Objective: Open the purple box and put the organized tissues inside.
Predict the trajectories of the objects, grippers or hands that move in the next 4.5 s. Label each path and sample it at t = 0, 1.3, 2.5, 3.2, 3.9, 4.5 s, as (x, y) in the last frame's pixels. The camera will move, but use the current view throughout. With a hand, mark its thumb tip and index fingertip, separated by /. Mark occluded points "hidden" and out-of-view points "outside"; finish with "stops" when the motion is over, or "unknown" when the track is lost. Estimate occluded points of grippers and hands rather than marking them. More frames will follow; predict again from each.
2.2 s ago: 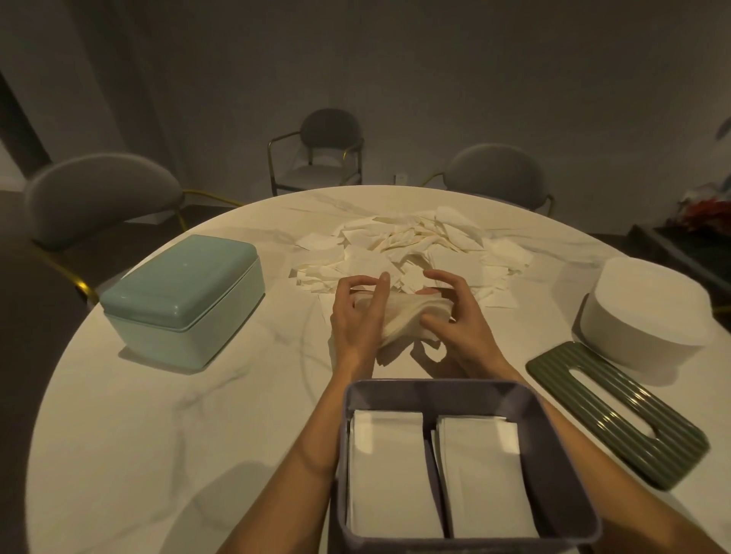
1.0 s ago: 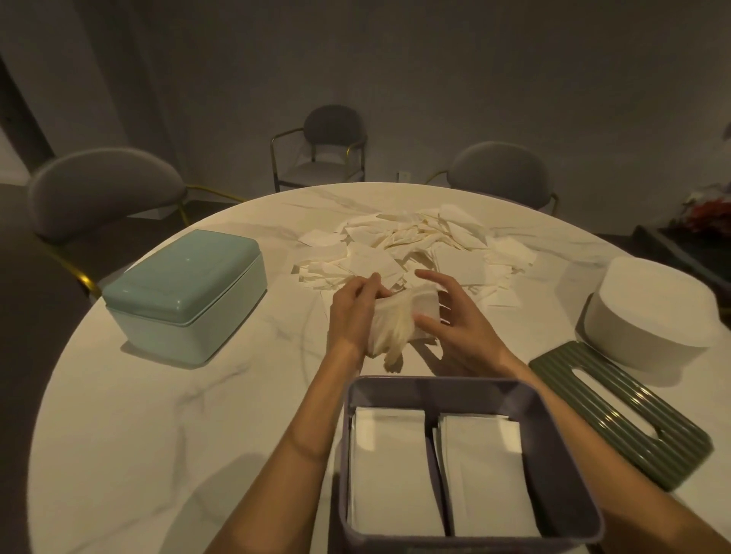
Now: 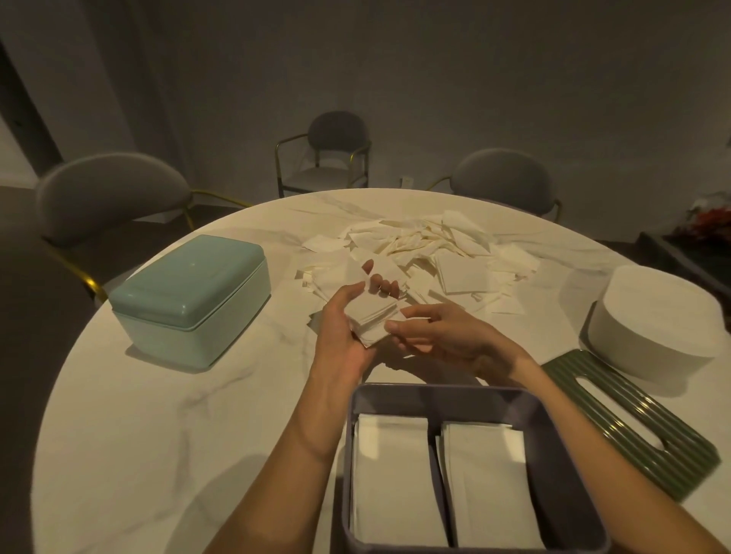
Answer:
stack of white tissues: (370, 316) (413, 326) (505, 455) (497, 476) stops
stack of white tissues: hidden hidden hidden hidden (444, 278) (458, 272)
left hand: (374, 284)/(380, 263) (395, 283)/(425, 316) (499, 473)/(457, 419) (478, 429)/(458, 409) (384, 290)/(386, 292) (390, 288)/(392, 295)
right hand: (389, 333)/(384, 330) (413, 303)/(415, 274) (486, 396)/(510, 377) (473, 382)/(513, 356) (438, 292)/(450, 257) (472, 242)/(466, 244)

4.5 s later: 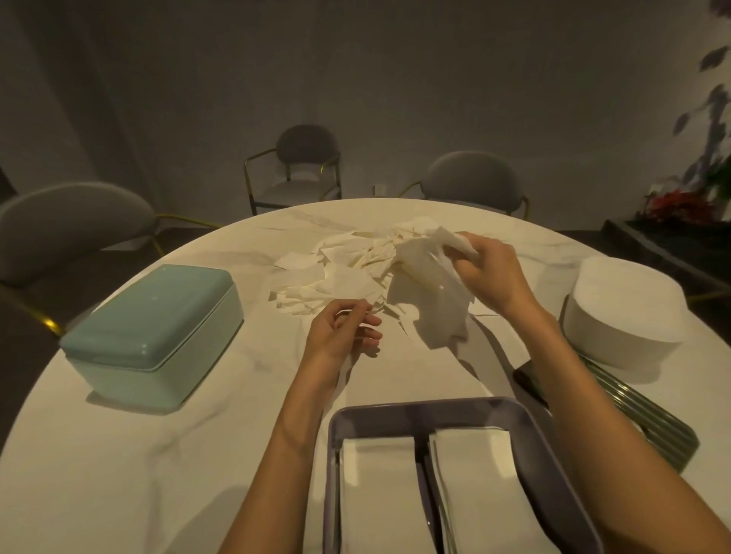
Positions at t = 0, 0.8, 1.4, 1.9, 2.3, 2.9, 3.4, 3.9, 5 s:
stack of white tissues: (432, 280) (411, 328) (406, 298) (398, 330) (394, 330) (387, 331) (379, 333) (380, 333) (387, 330)
left hand: (365, 303)/(368, 309) (370, 315)/(383, 324) (356, 315)/(364, 303) (338, 288)/(374, 293) (378, 309)/(378, 311) (397, 323)/(395, 321) (379, 310)/(378, 306) (398, 297)/(392, 298) (363, 317)/(379, 323)
right hand: (442, 249)/(437, 252) (411, 291)/(419, 295) (425, 250)/(426, 250) (387, 295)/(387, 287) (387, 296)/(397, 270) (401, 256)/(401, 239) (392, 269)/(381, 268) (381, 288)/(382, 272) (401, 229)/(398, 219)

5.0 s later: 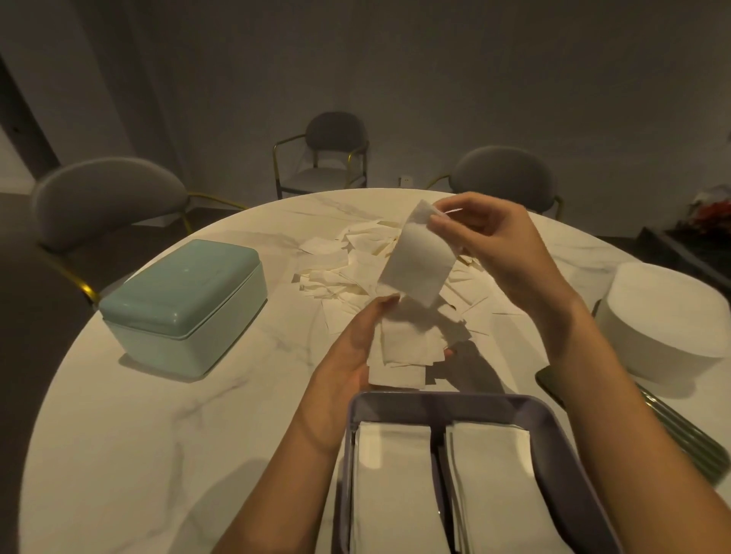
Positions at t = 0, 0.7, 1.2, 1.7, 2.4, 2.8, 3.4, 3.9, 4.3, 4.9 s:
stack of white tissues: (409, 320) (405, 328) (405, 306) (391, 319) (386, 319) (394, 319) (395, 334) (422, 329) (419, 331) (410, 336)
right hand: (433, 218)/(430, 208) (423, 253)/(422, 248) (431, 212)/(428, 211) (416, 286)/(429, 282) (442, 235)/(443, 234) (426, 237)/(417, 237) (396, 315)/(395, 283) (441, 337)/(446, 308) (430, 343)/(434, 286) (422, 337)/(419, 298)

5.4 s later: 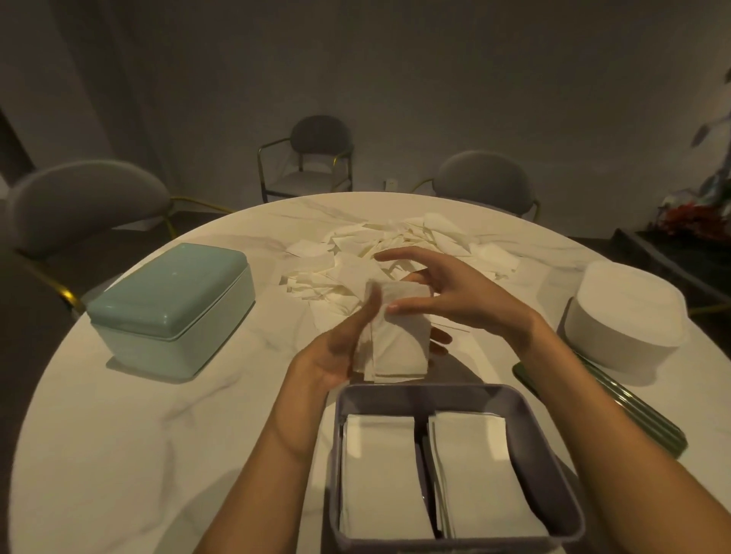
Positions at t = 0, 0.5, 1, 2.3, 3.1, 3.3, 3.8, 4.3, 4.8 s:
stack of white tissues: (396, 331) (356, 316) (334, 310) (389, 318) (389, 325) (399, 319) (412, 331) (403, 422) (385, 458)
left hand: (393, 281)/(415, 304) (352, 273)/(361, 265) (326, 274)/(334, 279) (396, 311)/(377, 303) (379, 319)/(372, 305) (384, 316)/(374, 302) (410, 299)/(399, 294) (392, 396)/(347, 358) (393, 474)/(383, 415)
right hand: (385, 301)/(376, 256) (370, 336)/(373, 325) (408, 311)/(401, 303) (403, 317)/(399, 297) (404, 319)/(400, 295) (417, 314)/(412, 288) (417, 274)/(411, 260) (405, 413)/(415, 424) (390, 450)/(420, 465)

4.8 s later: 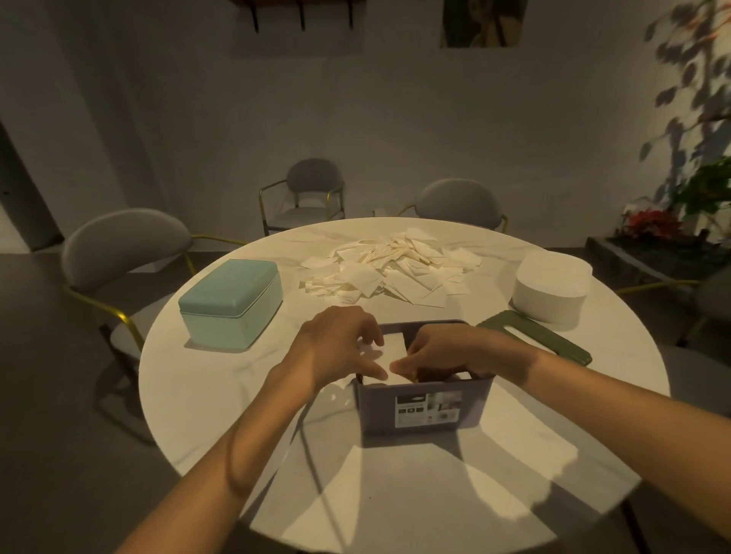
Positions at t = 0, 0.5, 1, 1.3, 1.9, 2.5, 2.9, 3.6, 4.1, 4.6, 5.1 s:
bunch of white tissues: hidden hidden (406, 270) (408, 279) (419, 262) (389, 292) (384, 284) (372, 299) (376, 296) (378, 299) (349, 297)
left hand: (390, 368)/(382, 340) (388, 316)/(376, 312) (374, 288)/(374, 294) (368, 285)/(373, 290) (368, 281)/(373, 289) (370, 263)/(408, 285) (381, 282)/(388, 287) (355, 283)/(357, 282) (350, 265)/(393, 281) (392, 283)/(401, 295) (356, 279)/(367, 277)
right hand: (389, 364)/(409, 374) (411, 305)/(419, 310) (393, 300)/(401, 276) (414, 291)/(406, 269) (424, 255)/(421, 254) (386, 278)/(386, 276) (391, 272)/(388, 264) (373, 299)/(367, 270) (383, 279)/(381, 263) (383, 275)/(372, 263) (399, 317)/(418, 292)

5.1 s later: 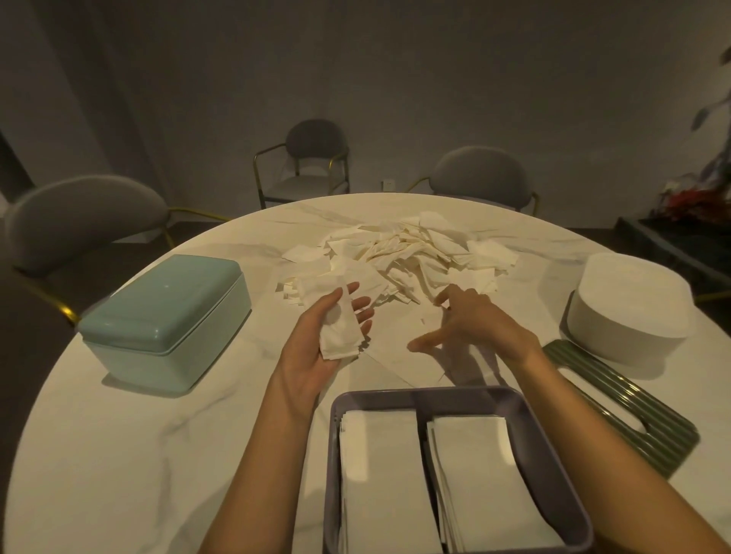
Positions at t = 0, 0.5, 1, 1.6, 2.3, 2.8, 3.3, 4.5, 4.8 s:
bunch of white tissues: (336, 319) (337, 319) (341, 318) (396, 330) (403, 333) (392, 322) (375, 314) (352, 315) (356, 316)
left hand: (347, 293)/(364, 287) (349, 293)/(366, 293) (344, 291)/(367, 298) (381, 306)/(391, 314) (386, 292)/(414, 314) (389, 311)/(385, 315) (384, 325)/(387, 302) (354, 293)/(360, 284) (368, 297)/(363, 287)
right hand: (408, 347)/(434, 306) (419, 337)/(432, 322) (426, 267)/(418, 251) (407, 306)/(409, 277) (395, 272)/(405, 259) (416, 243)/(423, 232) (395, 292)/(391, 275) (396, 277)/(399, 277) (383, 303)/(384, 294)

